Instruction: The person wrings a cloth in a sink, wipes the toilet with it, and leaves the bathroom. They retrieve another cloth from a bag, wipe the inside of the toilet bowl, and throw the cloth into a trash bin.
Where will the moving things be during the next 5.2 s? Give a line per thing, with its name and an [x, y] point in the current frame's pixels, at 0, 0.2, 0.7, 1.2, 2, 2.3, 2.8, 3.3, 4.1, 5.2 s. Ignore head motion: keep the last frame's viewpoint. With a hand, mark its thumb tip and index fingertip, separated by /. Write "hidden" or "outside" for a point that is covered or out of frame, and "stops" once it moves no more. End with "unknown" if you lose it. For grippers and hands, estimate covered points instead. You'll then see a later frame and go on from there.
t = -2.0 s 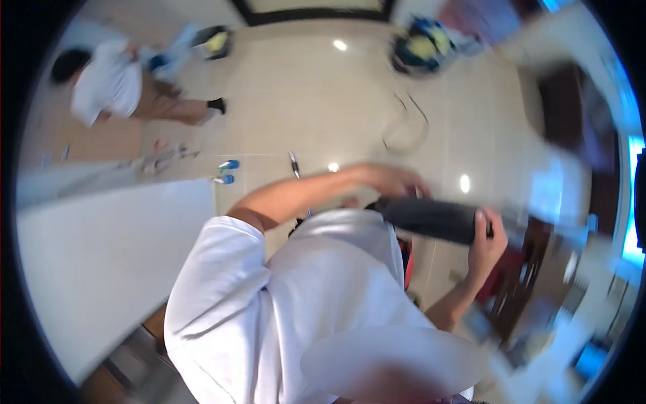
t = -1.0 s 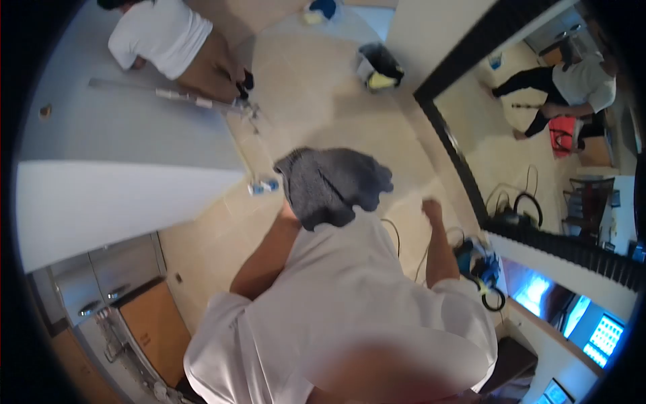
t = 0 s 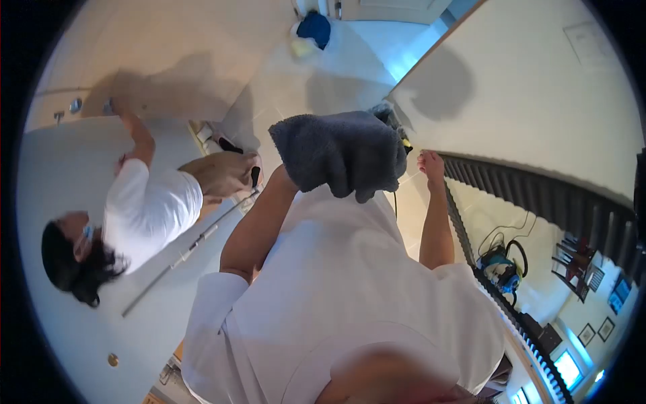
gray cloth: [340, 154] [338, 86] outside outside outside [517, 5] [543, 32] [513, 45] hidden [355, 164]
left hand: [327, 149]/[336, 136] [325, 76]/[333, 68] outside outside outside [519, 7]/[518, 9] [542, 38]/[540, 39] [518, 51]/[516, 51] [446, 34]/[447, 33] [355, 161]/[358, 154]
right hand: [424, 149]/[420, 150] [407, 123]/[403, 124] [379, 61]/[377, 67] [398, 16]/[397, 23] [459, 35]/[456, 40] [476, 49]/[472, 52] [467, 68]/[460, 68] [422, 31]/[418, 29] [321, 21]/[325, 19] [226, 182]/[229, 177]

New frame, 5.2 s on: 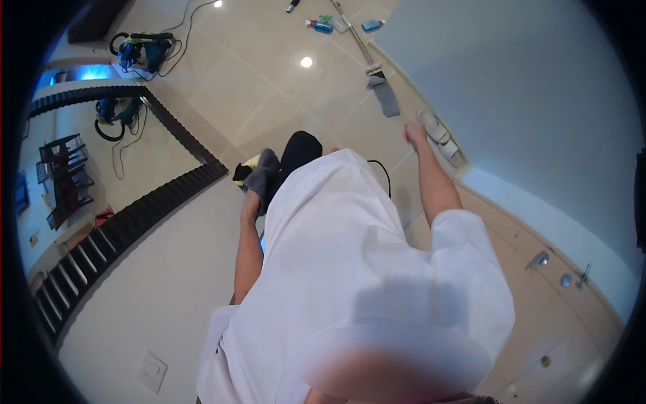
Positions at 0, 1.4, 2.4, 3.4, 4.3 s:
gray cloth: [263, 178] [339, 31] [333, 29] [335, 32] [341, 35]
blue spray bottle with white and red trigger: [321, 26] [321, 26] [321, 26] [321, 26] [337, 20]
clear spray bottle with green trigger: [337, 23] [337, 23] [330, 20] [364, 20] [346, 9]
blue spray bottle with white and red trigger: [372, 25] [371, 15] [361, 9] stops
left hand: [264, 182]/[265, 188] [341, 30]/[339, 31] [336, 29]/[334, 28] [335, 32]/[333, 32] [332, 41]/[340, 33]
right hand: [406, 123]/[403, 129] [368, 15]/[381, 17] [329, 18]/[332, 16] [363, 18]/[368, 18] [330, 21]/[336, 16]

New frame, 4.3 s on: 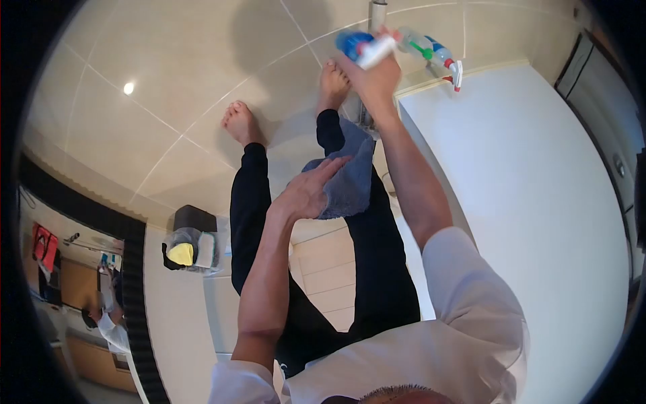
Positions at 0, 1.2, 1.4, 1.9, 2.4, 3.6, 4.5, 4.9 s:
gray cloth: [347, 177] [322, 360] outside [254, 399] [258, 372] [193, 355] [131, 283] [112, 278]
blue spray bottle with white and red trigger: [362, 47] [393, 253] hidden hidden hidden hidden hidden hidden
left hand: [317, 191]/[347, 153] [331, 365]/[334, 351] [306, 398]/[299, 390] [282, 396]/[274, 394] [265, 374]/[260, 370] [190, 358]/[187, 353] [136, 286]/[132, 284] [107, 277]/[108, 278]
right hand: [342, 55]/[369, 34] [363, 244]/[363, 228] [326, 289]/[320, 258] [246, 345]/[245, 336] [220, 327]/[220, 323] [166, 314]/[166, 312] [138, 296]/[139, 293] [127, 292]/[128, 289]

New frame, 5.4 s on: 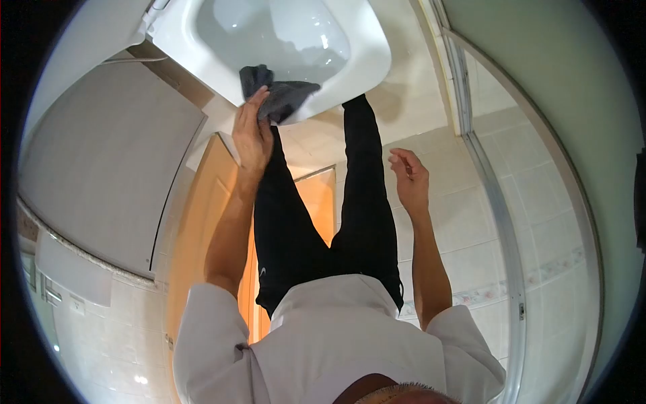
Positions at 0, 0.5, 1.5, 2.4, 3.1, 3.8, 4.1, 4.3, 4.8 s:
gray cloth: [277, 95] outside outside [273, 89] [323, 74] [363, 52] outside outside outside
left hand: [263, 112]/[266, 86] [183, 72]/[157, 66] [174, 63]/[169, 59] [149, 78]/[154, 65] [190, 51]/[169, 52] stops
right hand: [392, 154]/[391, 148] [310, 9]/outside [186, 10]/outside [272, 103]/[264, 82] [328, 75]/[334, 72] [354, 81]/[351, 54] [315, 0]/outside outside outside

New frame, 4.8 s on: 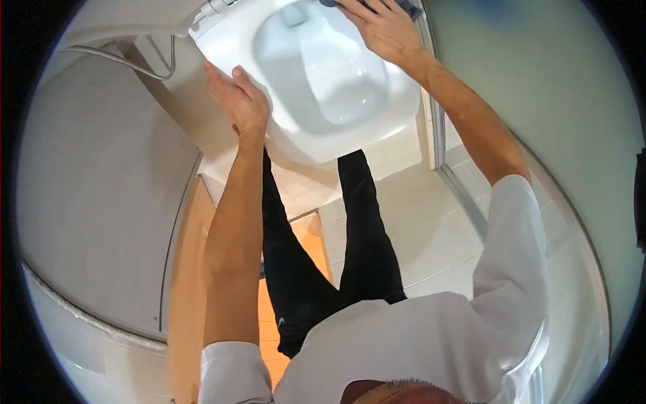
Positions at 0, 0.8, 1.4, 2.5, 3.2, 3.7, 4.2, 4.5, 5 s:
gray cloth: [373, 6] [255, 1] [276, 128] [296, 87] [307, 110] [314, 63] [351, 64] [373, 66] [372, 94]
left hand: [242, 65]/[211, 60] [234, 66]/[210, 57] [204, 181]/[212, 171] [251, 57]/[210, 59] [251, 57]/[211, 58] [249, 59]/[212, 59] [252, 58]/[214, 59] [249, 57]/[211, 58] [253, 55]/[215, 54]
right hand: [368, 28]/[349, 11] [248, 33]/[249, 25] [260, 148]/[252, 139] [295, 96]/[289, 84] [299, 109]/[299, 98] [316, 73]/[309, 60] [348, 32]/[336, 23] [366, 74]/[369, 73] [365, 91]/[366, 86]

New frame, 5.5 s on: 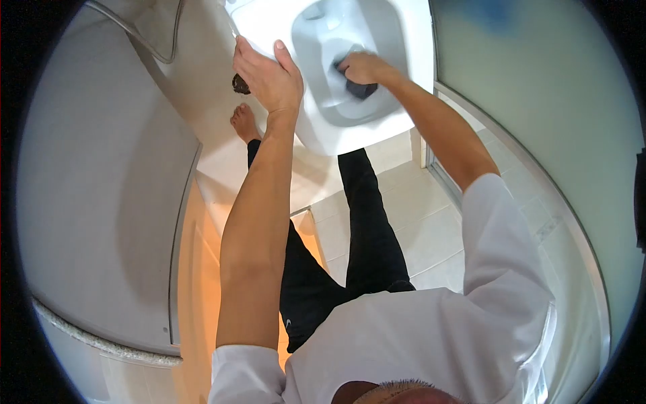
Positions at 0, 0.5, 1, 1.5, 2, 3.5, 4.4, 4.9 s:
gray cloth: [358, 83] [315, 89] [519, 165] [457, 108] [423, 105] [312, 95] [252, 55] [382, 177]
left hand: [283, 42]/[242, 35] [280, 38]/[237, 33] [305, 57]/[263, 41] [448, 123]/[438, 97] [409, 123]/[422, 114] [319, 132]/[312, 100] [232, 167]/[230, 154] [240, 174]/[251, 167]
right hand: [347, 68]/[345, 68] [308, 75]/[304, 66] [494, 151]/[497, 143] [500, 165]/[494, 153] [453, 187]/[451, 177] [422, 177]/[418, 169] [249, 64]/[252, 32] [391, 172]/[384, 156]

